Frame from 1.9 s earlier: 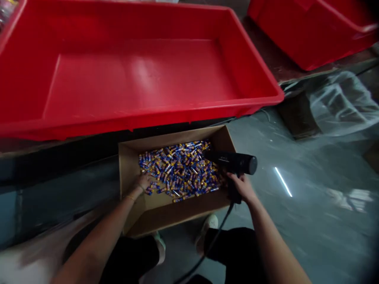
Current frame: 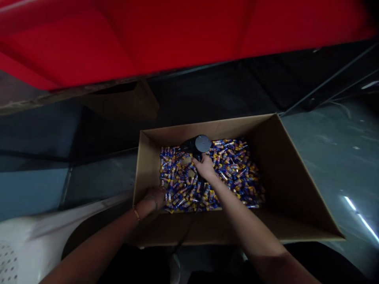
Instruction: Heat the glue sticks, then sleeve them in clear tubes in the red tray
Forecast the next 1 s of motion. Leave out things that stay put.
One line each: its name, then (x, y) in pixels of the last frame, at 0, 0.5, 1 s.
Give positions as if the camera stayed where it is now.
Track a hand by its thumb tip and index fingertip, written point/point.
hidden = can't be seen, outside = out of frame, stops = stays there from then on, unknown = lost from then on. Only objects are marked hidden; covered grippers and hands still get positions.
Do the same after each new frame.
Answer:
black hair dryer: (198, 146) (216, 145) (268, 149)
right hand: (193, 158)/(197, 161) (203, 158)/(208, 161) (249, 157)/(253, 161)

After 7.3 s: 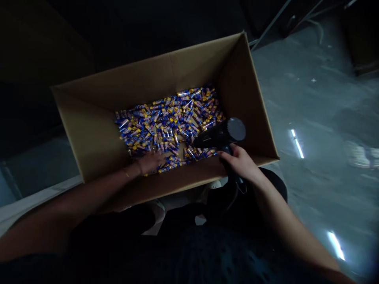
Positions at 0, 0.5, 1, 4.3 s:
black hair dryer: (224, 135) (270, 122) (240, 133) (194, 135)
left hand: (164, 168)/(173, 167) (199, 142)/(204, 135) (142, 151)/(148, 143) (114, 159)/(117, 152)
right hand: (219, 152)/(225, 155) (255, 139)/(260, 146) (237, 153)/(242, 154) (199, 149)/(205, 152)

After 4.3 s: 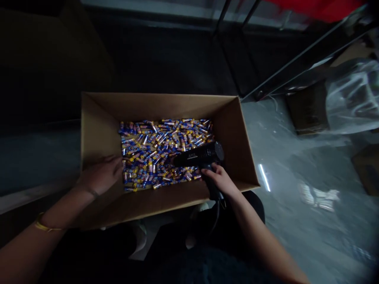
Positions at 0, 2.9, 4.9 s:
black hair dryer: (203, 156) outside hidden

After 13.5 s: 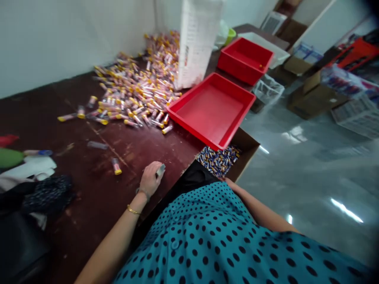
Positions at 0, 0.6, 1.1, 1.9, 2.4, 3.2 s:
small blue card packet: (160, 170) (161, 162) (166, 154) (160, 163) (161, 169) (149, 166)
left hand: (163, 171)/(163, 167) (171, 169)/(170, 161) (174, 156)/(166, 152) (163, 161)/(161, 157) (155, 162)/(161, 161) (139, 170)/(137, 166)

